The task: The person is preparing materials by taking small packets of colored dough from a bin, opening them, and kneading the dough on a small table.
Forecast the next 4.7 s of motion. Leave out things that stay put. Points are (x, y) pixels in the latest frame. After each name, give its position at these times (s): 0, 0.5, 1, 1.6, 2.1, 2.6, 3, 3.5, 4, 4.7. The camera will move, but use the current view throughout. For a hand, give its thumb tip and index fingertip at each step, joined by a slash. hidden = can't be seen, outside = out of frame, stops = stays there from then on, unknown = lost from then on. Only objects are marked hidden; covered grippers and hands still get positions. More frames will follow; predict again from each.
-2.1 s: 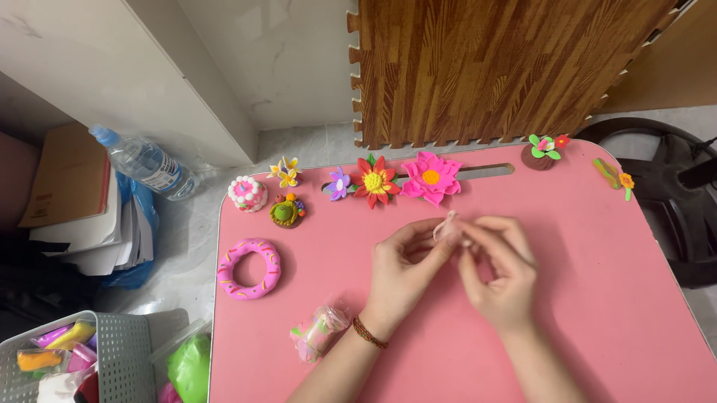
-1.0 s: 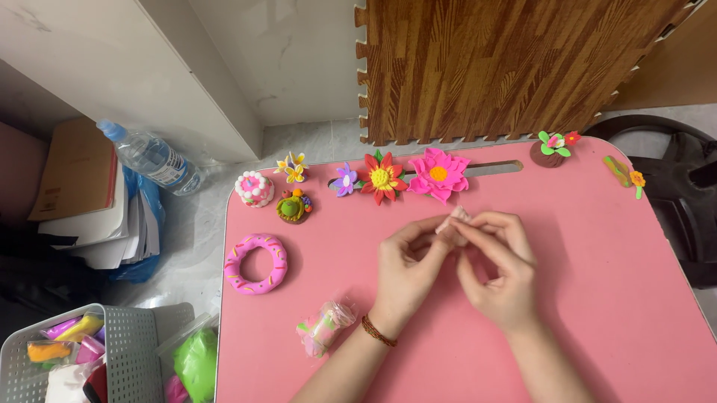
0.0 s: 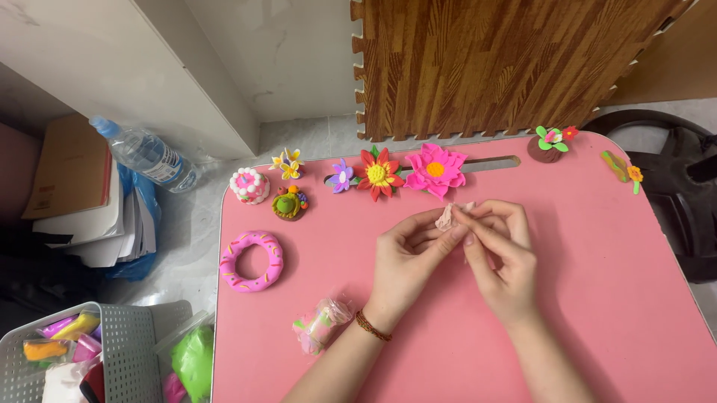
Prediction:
pale pink dough lump: (450, 217) (456, 227) (477, 226) (461, 224) (454, 218) (454, 223) (457, 231) (443, 213) (448, 228) (451, 231)
left hand: (459, 229)/(448, 214) (453, 229)/(451, 226) (444, 229)/(451, 235) (445, 224)/(445, 229) (436, 216)/(447, 218) (458, 236)/(459, 218) (457, 235)/(456, 234) (442, 214)/(445, 199) (448, 224)/(442, 220) (443, 232)/(439, 211)
right hand: (465, 229)/(457, 207) (461, 236)/(465, 221) (495, 217)/(510, 205) (485, 225)/(487, 207) (461, 227)/(467, 209) (455, 227)/(466, 194) (467, 220)/(466, 221) (454, 230)/(451, 213) (449, 234)/(453, 217) (471, 240)/(464, 205)

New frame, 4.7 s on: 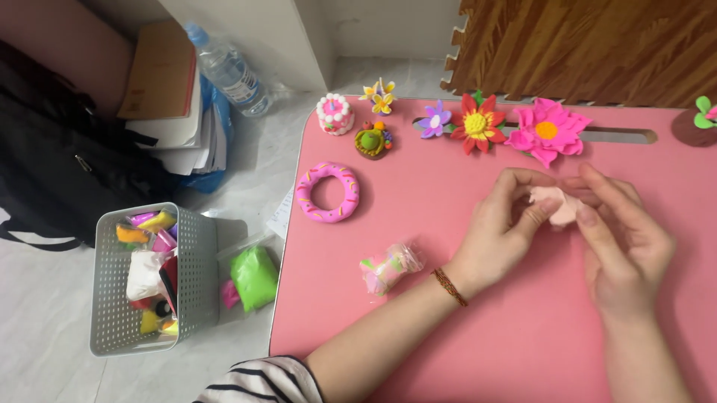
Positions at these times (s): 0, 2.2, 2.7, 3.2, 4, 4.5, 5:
pale pink dough lump: (557, 205) hidden hidden (612, 185) (575, 193) (560, 204) (580, 178)
clear packet of white dough: (146, 274) (140, 309) (155, 298) (134, 311) stops
left hand: (549, 205)/(545, 180) (101, 304)/(113, 305) (135, 298)/(129, 295) (171, 245)/(172, 258) (573, 199)/(568, 179) (533, 199)/(543, 196) (579, 200)/(574, 171)

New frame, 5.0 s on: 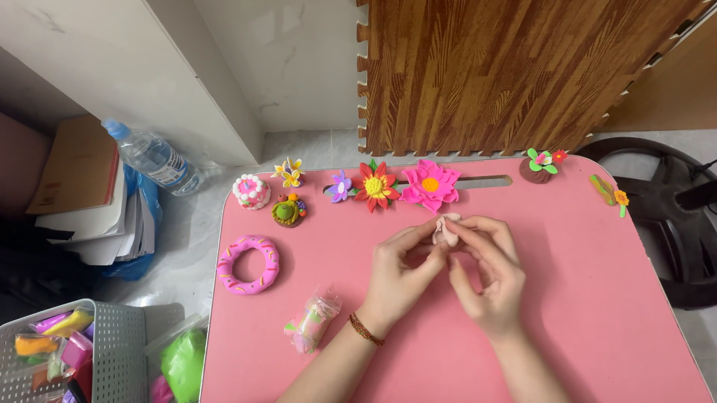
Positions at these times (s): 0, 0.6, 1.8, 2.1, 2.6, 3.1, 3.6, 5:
pale pink dough lump: (446, 229) (449, 240) (444, 233) (452, 245) (452, 233) (443, 245) (460, 237) (434, 230)
left hand: (448, 247)/(442, 224) (451, 246)/(444, 230) (449, 249)/(444, 223) (449, 250)/(446, 240) (436, 242)/(439, 229) (438, 247)/(435, 240) (437, 243)/(440, 245) (433, 236)/(438, 227)
right hand: (446, 252)/(447, 222) (450, 241)/(452, 227) (454, 245)/(458, 224) (458, 241)/(456, 241) (469, 241)/(472, 220) (449, 242)/(446, 237) (483, 234)/(487, 227) (453, 253)/(460, 224)

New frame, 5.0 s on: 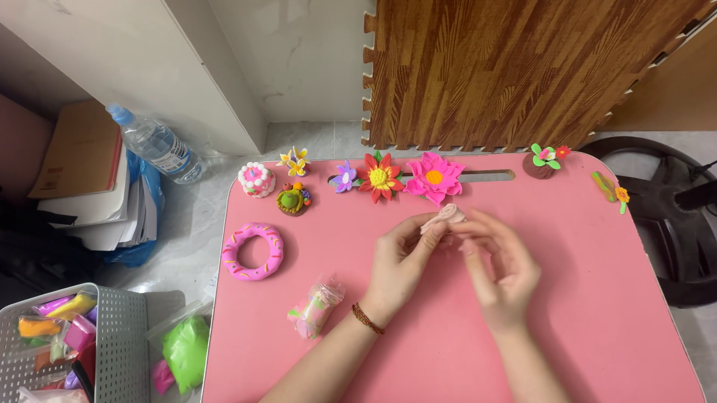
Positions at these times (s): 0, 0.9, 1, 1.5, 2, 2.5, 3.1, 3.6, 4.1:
pale pink dough lump: (444, 218) (442, 220) (446, 225) (447, 235) (458, 237) (476, 229) (454, 226) (462, 230) (460, 229)
left hand: (443, 225)/(447, 216) (452, 230)/(448, 212) (446, 230)/(448, 213) (435, 236)/(438, 229) (452, 240)/(452, 231) (449, 239)/(448, 229) (453, 229)/(449, 218) (454, 240)/(455, 219) (461, 246)/(457, 211)
right hand: (462, 241)/(470, 213) (457, 242)/(458, 218) (472, 232)/(473, 208) (544, 214)/(546, 206) (458, 233)/(458, 223) (490, 222)/(498, 212) (449, 242)/(456, 202) (459, 234)/(460, 208) (460, 233)/(464, 210)

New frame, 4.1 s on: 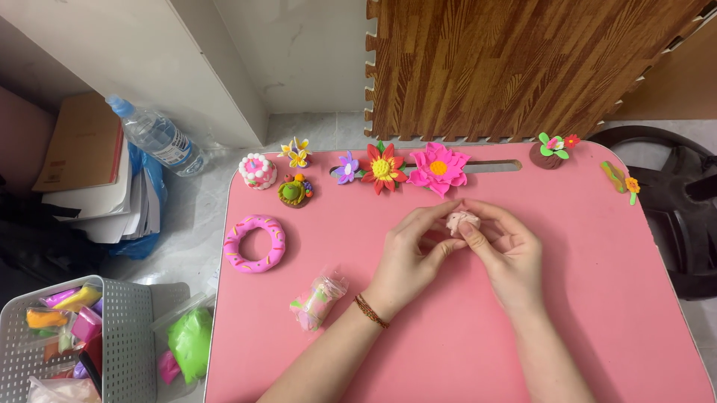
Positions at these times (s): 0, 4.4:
left hand: (462, 239)/(458, 204) (191, 32)/outside
right hand: (462, 226)/(466, 203) (480, 218)/(476, 201)

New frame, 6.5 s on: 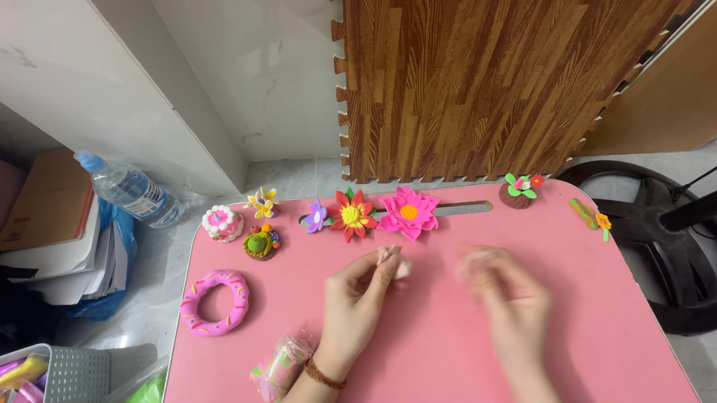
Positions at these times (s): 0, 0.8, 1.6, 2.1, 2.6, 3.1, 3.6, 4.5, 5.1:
pale pink dough lump: (393, 262) (429, 283) (430, 263) (425, 267) (402, 268) (421, 266) (463, 273) (427, 277) (423, 278)
left hand: (392, 264)/(401, 251) (436, 298)/(431, 270) (419, 287)/(427, 261) (421, 280)/(413, 248) (395, 268)/(401, 261) (419, 275)/(428, 258) (426, 283)/(419, 268) (404, 273)/(408, 263) (405, 281)/(413, 267)
right hand: (475, 269)/(468, 263) (437, 295)/(432, 299) (437, 279)/(436, 256) (429, 281)/(431, 259) (490, 254)/(495, 239) (431, 279)/(429, 247) (478, 281)/(471, 262) (429, 295)/(429, 271) (443, 280)/(432, 275)

